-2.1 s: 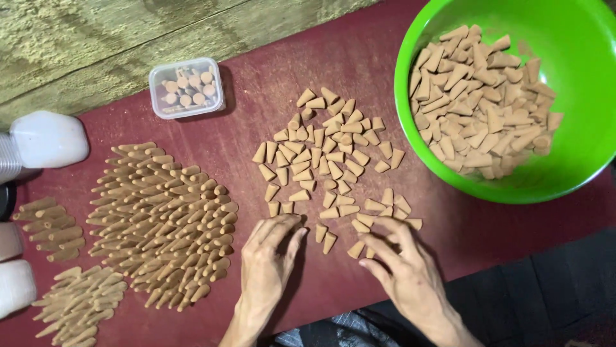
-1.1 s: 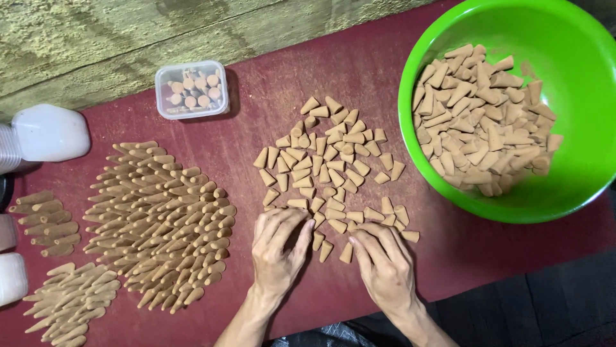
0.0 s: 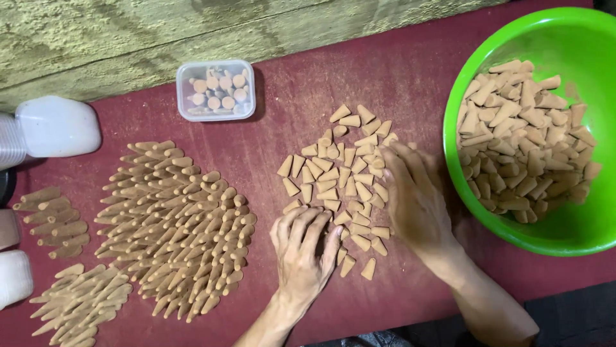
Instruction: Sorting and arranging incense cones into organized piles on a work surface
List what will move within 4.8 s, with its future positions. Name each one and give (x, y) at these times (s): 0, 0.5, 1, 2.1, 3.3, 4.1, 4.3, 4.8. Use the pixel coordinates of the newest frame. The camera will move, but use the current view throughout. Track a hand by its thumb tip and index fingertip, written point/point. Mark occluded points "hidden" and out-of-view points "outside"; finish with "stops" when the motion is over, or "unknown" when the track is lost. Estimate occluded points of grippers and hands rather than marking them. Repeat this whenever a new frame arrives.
tan incense cone: hidden hidden hidden hidden (267, 168) (185, 176) (184, 174) hidden
left hand: (340, 228)/(329, 215) (338, 233)/(331, 214) (323, 240)/(309, 235) (331, 248)/(319, 230) (253, 286)/(244, 279) (114, 305)/(106, 297) (121, 302)/(116, 296) (168, 294)/(161, 289)
right hand: (391, 175)/(385, 150) (391, 173)/(387, 155) (383, 181)/(385, 168) (352, 158)/(363, 139) (269, 171)/(265, 159) (188, 177)/(185, 169) (189, 174)/(182, 165) (218, 191)/(215, 172)

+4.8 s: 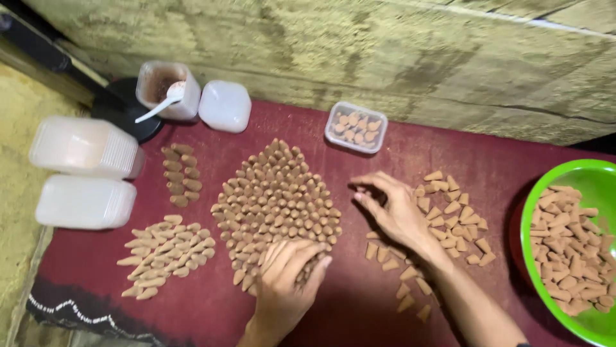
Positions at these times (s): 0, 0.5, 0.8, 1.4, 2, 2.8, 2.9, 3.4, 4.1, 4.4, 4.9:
tan incense cone: hidden hidden hidden hidden hidden hidden hidden hidden (440, 235) (449, 233) (383, 208)
left hand: (327, 255)/(324, 249) (382, 297)/(371, 278) (409, 316)/(403, 284) (426, 307)/(415, 270) (451, 305)/(434, 262) (442, 303)/(418, 225) (439, 305)/(421, 223) (429, 264)/(399, 213) (402, 211)/(399, 197) (396, 219)/(405, 208) (359, 233)/(353, 218)
right hand: (357, 196)/(352, 182) (397, 258)/(389, 239) (413, 277)/(410, 256) (431, 263)/(440, 230) (442, 260)/(433, 245) (448, 249)/(452, 225) (444, 247)/(446, 231) (427, 240)/(421, 235) (444, 242)/(437, 231) (447, 240)/(444, 226) (386, 215)/(380, 201)

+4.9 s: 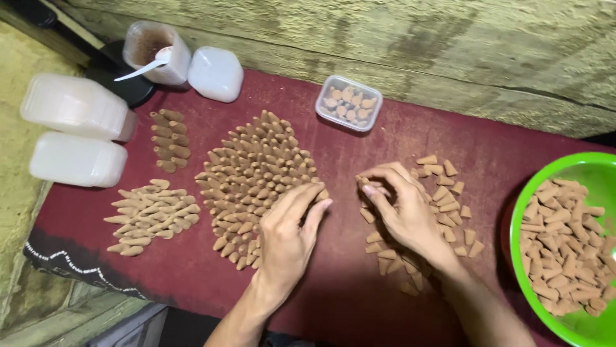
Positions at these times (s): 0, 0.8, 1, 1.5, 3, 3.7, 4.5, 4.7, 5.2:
tan incense cone: (363, 181) (296, 144) (296, 143) hidden hidden hidden hidden hidden hidden
tan incense cone: (321, 194) (247, 179) (249, 169) (272, 167) hidden hidden hidden hidden hidden
tan incense cone: hidden hidden hidden hidden hidden (376, 181) (382, 182) (379, 181) (407, 223)
left hand: (329, 201)/(324, 186) (246, 179)/(253, 166) (251, 176)/(251, 157) (271, 174)/(271, 157) (284, 189)/(278, 172) (393, 227)/(389, 210) (381, 190)/(375, 172) (372, 188)/(373, 174) (404, 232)/(407, 219)
right hand: (365, 188)/(360, 174) (298, 145)/(296, 137) (299, 147)/(296, 134) (274, 176)/(275, 159) (317, 148)/(314, 135) (427, 261)/(438, 251) (426, 271)/(430, 259) (442, 275)/(444, 265) (472, 295)/(479, 285)

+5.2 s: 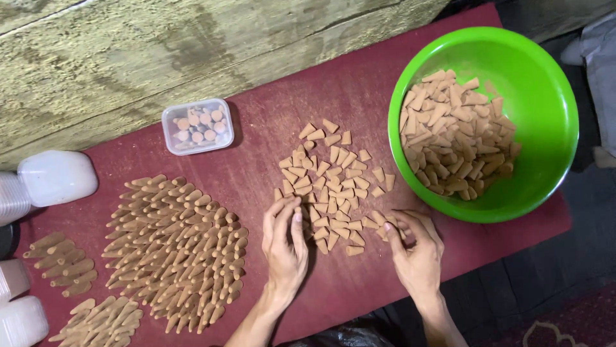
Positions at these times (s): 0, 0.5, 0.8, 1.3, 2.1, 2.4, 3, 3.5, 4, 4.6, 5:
tan incense cone: (297, 206) (301, 212) (296, 210) (284, 211) (271, 212) (263, 222) (110, 247) (85, 186) (113, 173) (124, 173) (130, 174)
tan incense cone: hidden hidden hidden (355, 227) (346, 237) (311, 236) (197, 245) (106, 189) (130, 178) (145, 179) (141, 180)
left hand: (297, 217)/(297, 201) (302, 218)/(298, 208) (298, 216)/(291, 206) (286, 215)/(279, 205) (274, 216)/(270, 209) (266, 226)/(261, 219) (117, 252)/(98, 242) (89, 195)/(90, 181) (116, 179)/(121, 175) (125, 190)/(131, 175) (129, 190)/(134, 172)
right hand: (390, 225)/(392, 214) (359, 235)/(362, 229) (367, 231)/(374, 216) (363, 231)/(364, 222) (347, 236)/(350, 231) (316, 234)/(316, 224) (211, 243)/(204, 235) (118, 184)/(114, 179) (144, 172)/(150, 174) (163, 172)/(166, 175) (158, 174)/(159, 176)

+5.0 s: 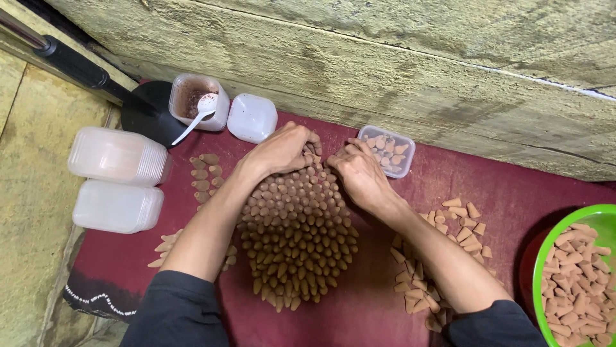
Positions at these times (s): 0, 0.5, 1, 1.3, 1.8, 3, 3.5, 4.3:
tan incense cone: hidden hidden hidden hidden hidden hidden (415, 238) (434, 285)
left hand: (307, 165)/(313, 153) (306, 158)/(311, 159) (312, 161)/(316, 157) (309, 150)/(318, 158) (309, 176)/(318, 162) (438, 253)/(424, 227) (423, 246)/(416, 232) (431, 290)/(433, 279)
right hand: (336, 167)/(330, 168) (336, 167)/(330, 166) (338, 169)/(331, 166) (340, 168)/(334, 166) (360, 183)/(355, 174) (472, 308)/(486, 299) (494, 307)/(517, 304) (470, 342)/(496, 331)

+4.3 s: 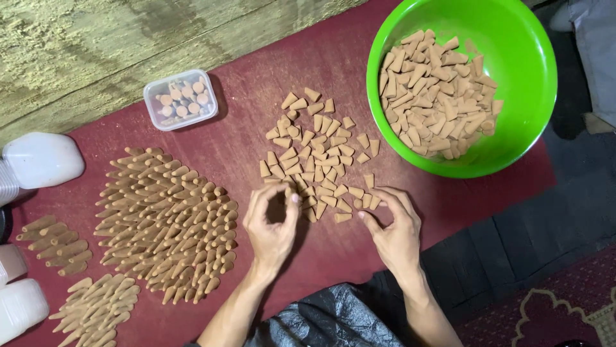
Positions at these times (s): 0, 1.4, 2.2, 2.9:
tan incense cone: (291, 190) (275, 206) (278, 207) (254, 218)
left hand: (292, 196)/(286, 186) (277, 210)/(272, 202) (282, 210)/(276, 200) (259, 221)/(257, 210)
right hand: (359, 213)/(370, 189) (316, 181)/(326, 168) (325, 134)/(330, 113) (287, 170)/(288, 158)

